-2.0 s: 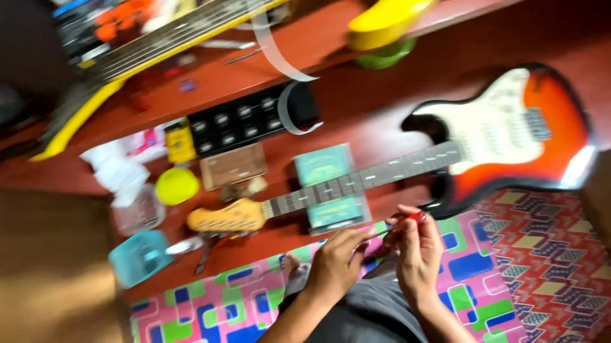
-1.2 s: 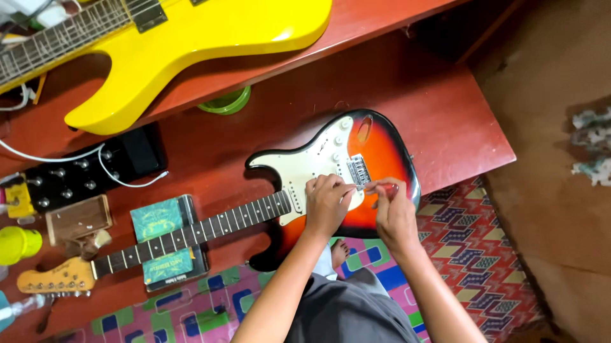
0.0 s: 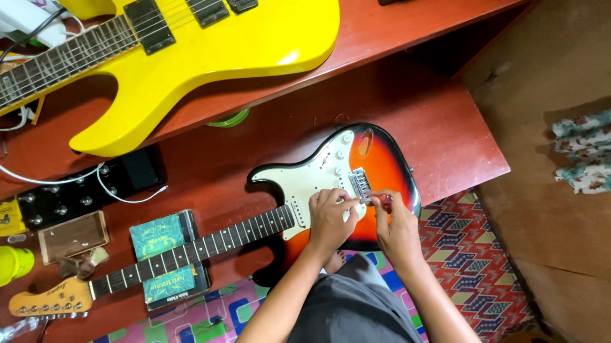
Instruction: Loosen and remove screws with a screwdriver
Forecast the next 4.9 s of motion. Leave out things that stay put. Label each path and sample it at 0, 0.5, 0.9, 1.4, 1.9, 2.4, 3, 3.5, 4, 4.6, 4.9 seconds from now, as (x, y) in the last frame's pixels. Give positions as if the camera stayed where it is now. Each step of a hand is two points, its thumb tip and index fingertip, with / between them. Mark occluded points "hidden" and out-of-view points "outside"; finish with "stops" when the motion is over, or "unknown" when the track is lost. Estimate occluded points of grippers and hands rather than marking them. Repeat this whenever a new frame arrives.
red-handled screwdriver: (376, 199) (388, 192) (382, 201) (375, 196) (375, 190) (372, 188) (382, 191) (374, 186) stops
left hand: (353, 208)/(359, 203) (386, 196)/(398, 186) (398, 196)/(384, 198) (389, 193)/(379, 192) (393, 194)/(391, 184) (389, 190)/(385, 185) (399, 191)/(383, 196) (387, 185)/(374, 186) (391, 190)/(377, 188) (384, 184)/(385, 170) (397, 188)/(379, 177)
right hand: (375, 197)/(374, 196) (382, 200)/(386, 183) (373, 204)/(375, 199) (372, 200)/(370, 192) (375, 197)/(377, 182) (372, 199)/(370, 186) (371, 201)/(370, 193) (371, 195)/(368, 185) (373, 199)/(369, 190) (379, 193)/(377, 168) (377, 193)/(371, 185)

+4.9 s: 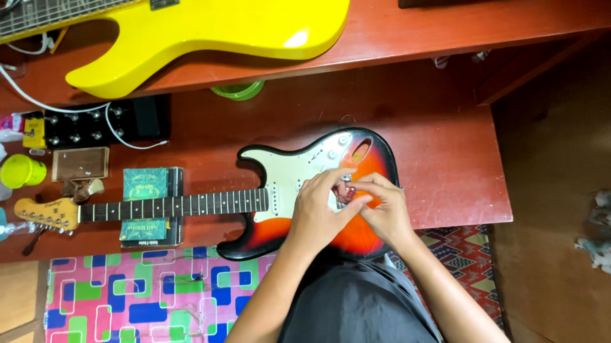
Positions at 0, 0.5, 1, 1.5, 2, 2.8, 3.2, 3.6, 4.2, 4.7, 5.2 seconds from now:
left hand: (362, 197)/(347, 181) (357, 196)/(360, 183) (358, 198)/(357, 190) (355, 197)/(344, 193) (366, 201)/(364, 186) (356, 199)/(359, 184) (353, 194)/(356, 182) (354, 194)/(355, 185) (363, 197)/(357, 176) (326, 197)/(334, 188) (338, 206)/(338, 204)
right hand: (352, 199)/(346, 188) (356, 199)/(356, 181) (353, 199)/(352, 186) (346, 206)/(345, 190) (355, 200)/(355, 182) (353, 199)/(356, 178) (350, 200)/(351, 173) (349, 201)/(350, 182) (351, 201)/(348, 183) (353, 196)/(354, 169) (349, 195)/(348, 162)

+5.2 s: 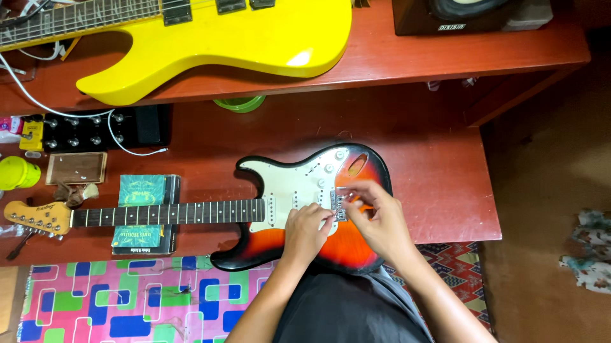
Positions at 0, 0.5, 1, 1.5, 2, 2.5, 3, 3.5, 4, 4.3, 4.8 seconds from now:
red-handled screwdriver: (349, 199) (347, 201) (339, 198) (361, 180) (319, 241) (154, 281) (68, 286) outside outside hidden hidden
left hand: (333, 219)/(333, 217) (335, 218)/(333, 217) (333, 217)/(332, 217) (333, 209)/(331, 209) (293, 234)/(296, 235) (109, 284)/(112, 287) (14, 291)/(17, 293) outside outside outside outside
right hand: (345, 207)/(344, 176) (340, 202)/(338, 190) (334, 202)/(337, 193) (348, 178)/(347, 166) (303, 241)/(305, 246) (137, 287)/(141, 289) (52, 292)/(56, 287) outside outside outside outside

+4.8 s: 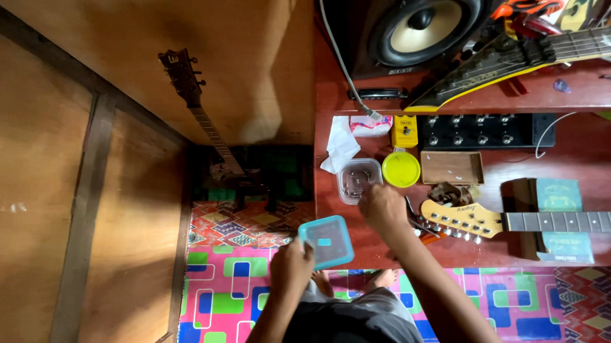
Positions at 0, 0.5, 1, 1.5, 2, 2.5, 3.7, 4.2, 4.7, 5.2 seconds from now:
red-handled screwdriver: hidden hidden (400, 277) (407, 268) (560, 311) outside outside outside outside outside
blue plastic container: (326, 242) (299, 192) (351, 182) (365, 178) (365, 181) (365, 181) hidden hidden hidden hidden
clear plastic container with screws: (360, 181) (357, 203) (352, 238) (362, 224) (365, 227) (365, 227) hidden hidden hidden hidden
left hand: (308, 243)/(305, 250) (279, 192)/(276, 206) (333, 180)/(327, 189) (353, 176)/(340, 183) (405, 292)/(419, 276) outside outside outside outside outside
right hand: (369, 193)/(372, 201) (361, 231)/(358, 236) (348, 273)/(349, 274) (362, 253)/(360, 253) (441, 308)/(425, 291) outside outside outside outside outside

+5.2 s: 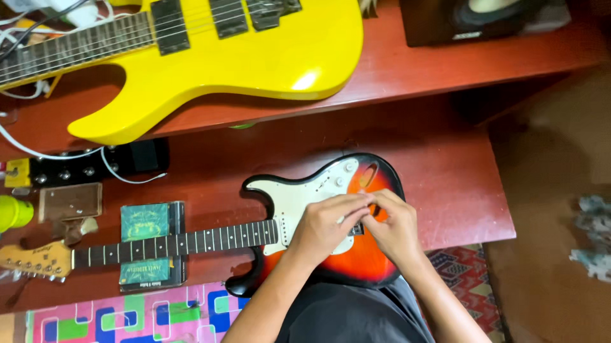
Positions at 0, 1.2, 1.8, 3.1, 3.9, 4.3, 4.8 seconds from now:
left hand: (368, 214)/(379, 206) (367, 206)/(353, 203) (370, 205)/(374, 193) (380, 204)/(369, 199) (379, 208)/(368, 203) (376, 202)/(368, 194) (378, 209)/(365, 197)
right hand: (359, 212)/(360, 213) (350, 210)/(354, 198) (370, 210)/(371, 182) (359, 206)/(360, 196) (356, 211)/(357, 201) (357, 210)/(357, 196) (351, 208)/(352, 206)

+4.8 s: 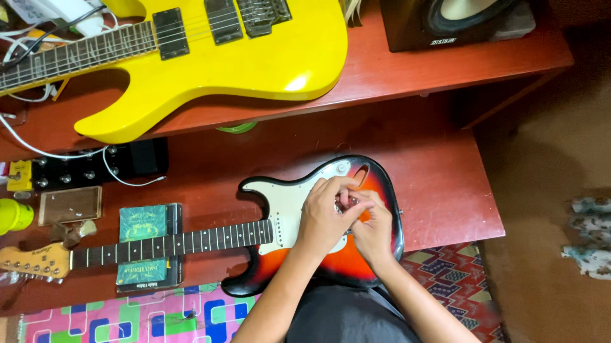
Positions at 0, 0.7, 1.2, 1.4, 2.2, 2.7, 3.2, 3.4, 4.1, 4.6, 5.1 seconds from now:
red-handled screwdriver: (351, 201) (350, 199) (353, 195) (352, 194) (370, 193) (362, 189) (348, 192) (352, 189) (343, 185) (366, 206) (208, 317)
left hand: (365, 202)/(353, 190) (360, 199)/(350, 192) (364, 201)/(359, 182) (361, 197)/(352, 189) (338, 215)/(341, 207) (340, 212)/(341, 209) (340, 214)/(341, 212) (339, 214)/(340, 211) (341, 212)/(339, 211) (344, 222)/(346, 216) (205, 320)/(204, 318)
right hand: (342, 204)/(342, 202) (342, 204)/(346, 195) (347, 203)/(349, 190) (347, 206)/(349, 189) (360, 197)/(359, 189) (355, 190)/(354, 183) (341, 197)/(338, 187) (348, 194)/(341, 179) (342, 192)/(336, 177) (359, 209)/(353, 196) (198, 332)/(183, 325)

